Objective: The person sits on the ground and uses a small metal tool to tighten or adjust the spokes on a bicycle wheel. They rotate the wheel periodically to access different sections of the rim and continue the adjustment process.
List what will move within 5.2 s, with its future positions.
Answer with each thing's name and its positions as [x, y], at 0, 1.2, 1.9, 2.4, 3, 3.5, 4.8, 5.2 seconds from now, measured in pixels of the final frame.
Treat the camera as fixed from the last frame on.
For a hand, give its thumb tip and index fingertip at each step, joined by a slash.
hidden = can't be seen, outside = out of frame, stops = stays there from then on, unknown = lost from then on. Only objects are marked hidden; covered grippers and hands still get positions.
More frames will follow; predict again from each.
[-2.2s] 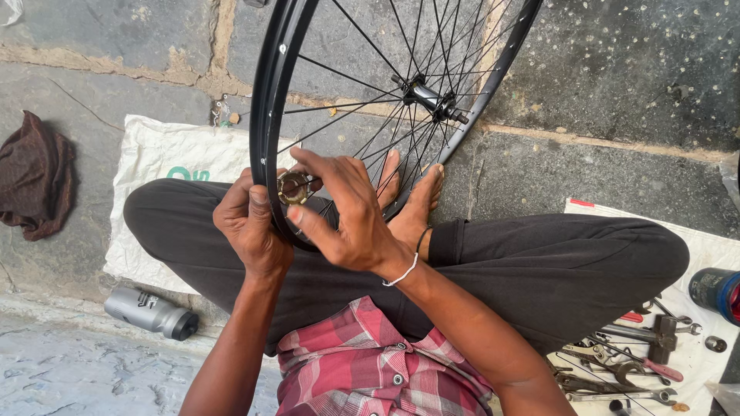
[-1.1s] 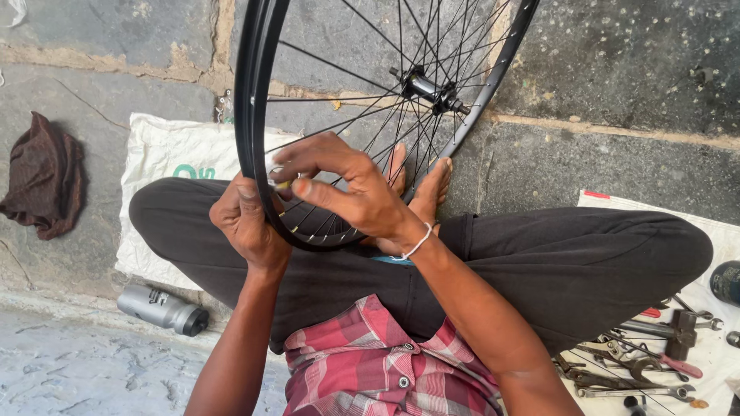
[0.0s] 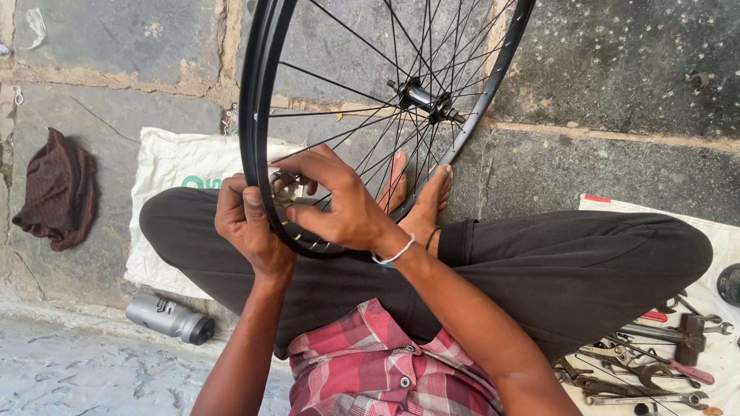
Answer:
black spoked bicycle wheel: [421, 101] [425, 102] [422, 102] [426, 98] [422, 105] [394, 158] [385, 86] [410, 78]
round metal spoke wrench: [284, 188] [297, 187] [293, 193] [327, 174] [308, 182] hidden hidden hidden
left hand: [247, 190]/[266, 191] [258, 184]/[277, 186] [262, 187]/[276, 188] [254, 164]/[284, 178] [274, 182]/[282, 188] [340, 208]/[333, 175] [352, 191]/[320, 144] [345, 187]/[336, 145]
right hand: [298, 212]/[279, 173] [311, 221]/[289, 159] [300, 217]/[296, 181] [329, 196]/[342, 161] [324, 198]/[317, 183] [384, 203]/[385, 187] [363, 159]/[372, 132] [358, 162]/[382, 127]

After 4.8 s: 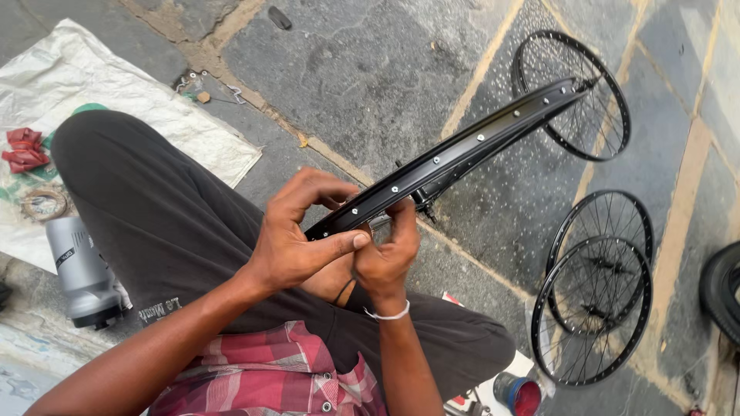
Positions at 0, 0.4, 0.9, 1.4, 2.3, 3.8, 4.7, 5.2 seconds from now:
black spoked bicycle wheel: [425, 185] [435, 187] [446, 186] [446, 186] [432, 186] [435, 191] stops
round metal spoke wrench: hidden hidden hidden [386, 202] [339, 218] [377, 198] [349, 196] [344, 189]
left hand: [360, 239]/[351, 193] [356, 234]/[358, 199] [358, 229]/[351, 193] [349, 191]/[334, 213] [325, 212]/[328, 206] [340, 183]/[312, 207] [322, 181]/[313, 178] [338, 173]/[330, 166]
right hand: [360, 216]/[372, 199] [358, 216]/[385, 201] [342, 214]/[364, 200] [377, 209]/[395, 191] [335, 235]/[352, 218] [368, 216]/[389, 193] [351, 215]/[358, 204] [333, 208]/[344, 190]

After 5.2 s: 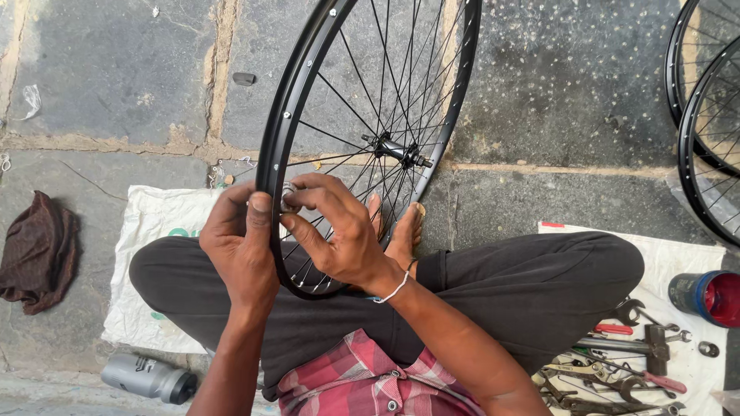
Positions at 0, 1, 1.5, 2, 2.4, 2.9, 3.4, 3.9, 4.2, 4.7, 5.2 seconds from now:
round metal spoke wrench: [289, 199] [301, 212] [297, 210] [319, 201] [302, 209] [296, 212] [289, 208] [289, 221] [285, 207] [292, 205] [302, 219]
left hand: [261, 192]/[267, 185] [270, 207]/[277, 206] [268, 209]/[278, 204] [240, 164]/[267, 193] [271, 208]/[274, 216] [250, 207]/[268, 197] [261, 206]/[271, 216] [265, 210]/[275, 204] [258, 203]/[264, 217] [227, 187]/[269, 191] [269, 213]/[279, 234]
right hand: [287, 222]/[292, 199] [293, 232]/[288, 196] [301, 228]/[288, 194] [312, 213]/[324, 191] [311, 242]/[296, 191] [296, 219]/[285, 191] [305, 205]/[289, 189] [292, 232]/[297, 217] [289, 220]/[297, 196] [290, 225]/[299, 204] [311, 250]/[303, 200]

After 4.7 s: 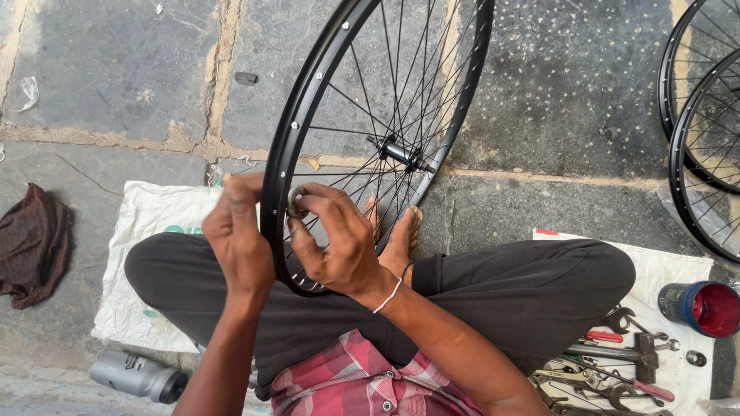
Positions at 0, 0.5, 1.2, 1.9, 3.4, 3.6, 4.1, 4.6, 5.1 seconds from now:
round metal spoke wrench: [297, 202] [307, 216] [300, 217] [295, 218] [289, 197] [288, 207] [298, 198] [298, 210] [301, 203]
left hand: [235, 183]/[276, 188] [275, 210]/[284, 231] [274, 211]/[285, 218] [268, 204]/[281, 216] [263, 204]/[273, 192] [261, 202]/[270, 200] [218, 174]/[264, 183] [268, 205]/[281, 214] [270, 199]/[281, 203]
right hand: [295, 222]/[305, 202] [315, 247]/[308, 198] [312, 233]/[311, 218] [296, 234]/[304, 212] [288, 213]/[292, 182] [288, 230]/[274, 187] [293, 214]/[303, 199] [306, 239]/[293, 184] [307, 229]/[293, 188]

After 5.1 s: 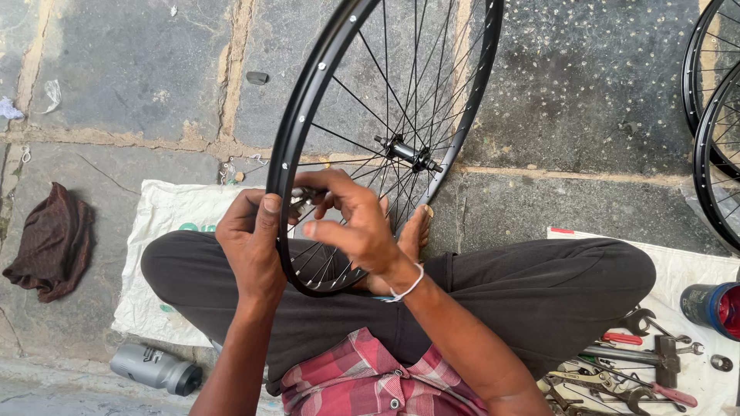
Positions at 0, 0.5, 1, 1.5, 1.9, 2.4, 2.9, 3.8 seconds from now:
round metal spoke wrench: [303, 200] [298, 207] [326, 180] [298, 213] [311, 209] [306, 206] [308, 204] [312, 214]
left hand: [273, 196]/[285, 200] [278, 201]/[294, 191] [263, 145]/[277, 188] [271, 210]/[280, 210] [286, 212]/[294, 206] [280, 198]/[285, 202] [281, 198]/[283, 188] [286, 203]/[294, 208]
right hand: [309, 227]/[295, 186] [299, 223]/[310, 205] [322, 191]/[326, 175] [306, 246]/[294, 192] [309, 220]/[314, 199] [304, 210]/[319, 198] [306, 204]/[316, 192] [321, 243]/[310, 193]

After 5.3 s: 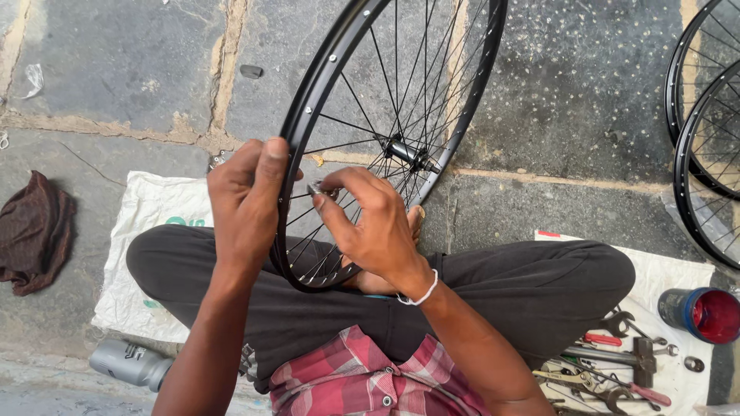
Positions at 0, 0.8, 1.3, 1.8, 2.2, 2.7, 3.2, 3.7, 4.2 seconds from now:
round metal spoke wrench: [318, 190] [324, 195] [300, 199] [309, 202] [341, 176] [301, 203] [303, 207] [304, 210] [324, 189]
left hand: [275, 147]/[293, 180] [278, 201]/[292, 224] [275, 195]/[277, 194] [282, 196]/[286, 184] [270, 140]/[283, 178] [274, 203]/[287, 207] [275, 207]/[285, 208] [281, 209]/[294, 203] [250, 178]/[283, 186]
right hand: [315, 196]/[322, 181] [319, 214]/[333, 177] [308, 206]/[306, 196] [304, 203]/[310, 183] [333, 194]/[357, 171] [317, 231]/[299, 182] [302, 231]/[297, 188] [299, 220]/[309, 181] [320, 203]/[328, 188]

